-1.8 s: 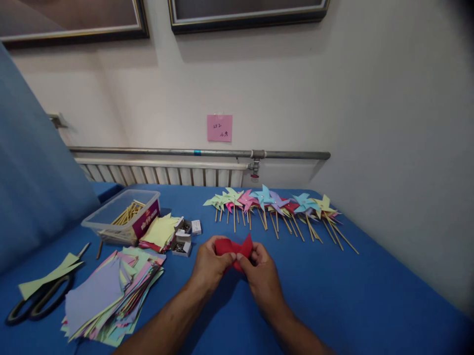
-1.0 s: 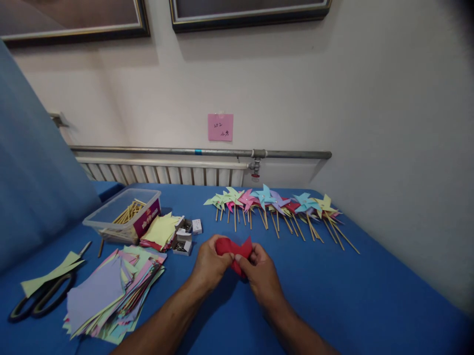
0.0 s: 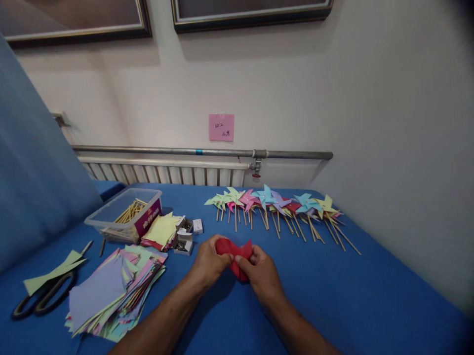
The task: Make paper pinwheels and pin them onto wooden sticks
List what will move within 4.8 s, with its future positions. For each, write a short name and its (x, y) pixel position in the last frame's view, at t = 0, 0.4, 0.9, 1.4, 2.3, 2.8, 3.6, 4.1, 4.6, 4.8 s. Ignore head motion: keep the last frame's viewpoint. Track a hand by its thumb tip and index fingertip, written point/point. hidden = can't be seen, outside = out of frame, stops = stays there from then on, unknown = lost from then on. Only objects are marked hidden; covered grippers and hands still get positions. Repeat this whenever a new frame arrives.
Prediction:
red paper pinwheel: (236, 256) (237, 254) (241, 253) stops
left hand: (232, 257)/(231, 246) (231, 245)/(227, 242) (227, 246)/(232, 251) (230, 246)/(235, 254) (235, 249)/(239, 255) (237, 249)/(241, 254) (240, 251)/(240, 257) (237, 248)/(236, 258) (235, 248)/(236, 256) (230, 245)/(233, 252)
right hand: (233, 255)/(239, 254) (238, 251)/(244, 247) (239, 250)/(246, 249) stops

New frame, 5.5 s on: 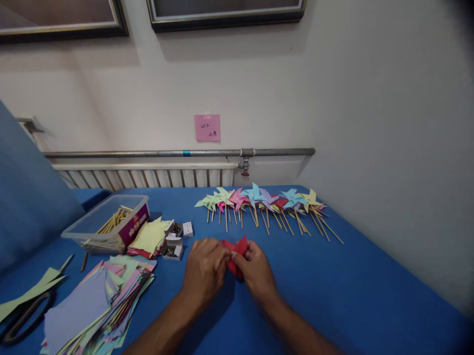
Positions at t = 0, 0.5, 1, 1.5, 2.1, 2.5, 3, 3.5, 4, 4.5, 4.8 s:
red paper pinwheel: (235, 253) (234, 253) (233, 253) (232, 254) (229, 256) (229, 256) (227, 258) (226, 265) (226, 271) (227, 256) (233, 246)
left hand: (226, 251)/(229, 259) (226, 252)/(229, 259) (224, 252)/(230, 257) (218, 245)/(222, 252) (229, 250)/(219, 258) (230, 251)/(218, 259) (229, 251)/(217, 258) (228, 260)/(218, 261) (229, 269)/(220, 268) (219, 237)/(214, 248) (221, 243)/(219, 250)
right hand: (228, 252)/(236, 250) (227, 250)/(234, 248) (229, 249)/(233, 246) (230, 250)/(236, 246) (228, 252)/(234, 248) (227, 253)/(233, 247) (226, 253)/(232, 246) (228, 257)/(229, 246) (231, 272)/(223, 256) (231, 252)/(233, 240) (236, 245)/(240, 237)

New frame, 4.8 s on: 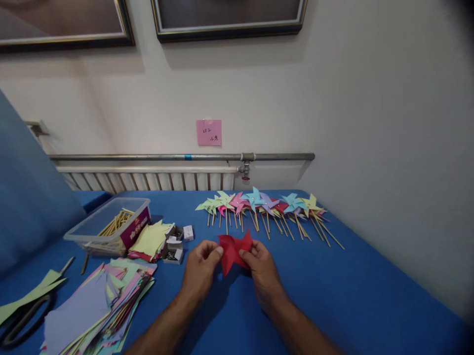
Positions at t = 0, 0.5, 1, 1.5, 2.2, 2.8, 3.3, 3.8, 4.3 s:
red paper pinwheel: (234, 250) (236, 251) (235, 251) (234, 250) (237, 247) (229, 257) stops
left hand: (222, 246)/(219, 254) (226, 256)/(231, 263) (230, 255)/(233, 262) (228, 254)/(231, 261) (224, 250)/(225, 261) (234, 257)/(230, 258) (229, 254)/(225, 255) stops
right hand: (237, 249)/(240, 241) (233, 254)/(238, 244) (231, 254)/(236, 244) (232, 248)/(235, 243) (237, 246)/(241, 239) (227, 257)/(232, 248) stops

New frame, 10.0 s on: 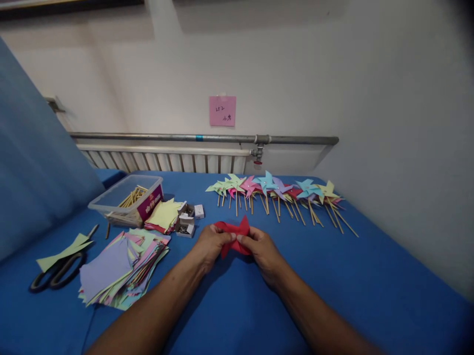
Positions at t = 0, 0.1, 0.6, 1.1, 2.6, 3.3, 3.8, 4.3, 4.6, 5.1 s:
left hand: (240, 236)/(238, 235) (242, 236)/(239, 236) (238, 236)/(234, 236) (241, 235)/(230, 240) (241, 232)/(229, 238) (190, 195)/(188, 198) unknown

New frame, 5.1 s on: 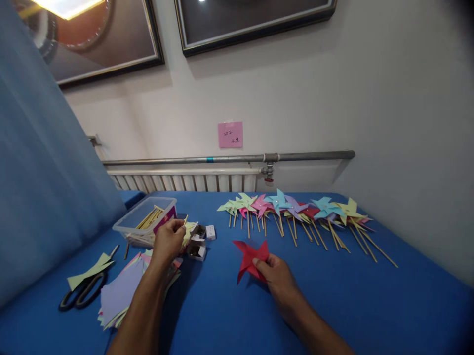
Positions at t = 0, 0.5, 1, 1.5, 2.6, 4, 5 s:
wooden stick: (181, 229) (215, 273) (206, 278) stops
left hand: (186, 226)/(187, 225) (216, 267)/(215, 272) (195, 248)/(195, 252) (193, 248)/(195, 253) (194, 251)/(196, 255) (193, 247)/(193, 250) (196, 237)/(196, 244)

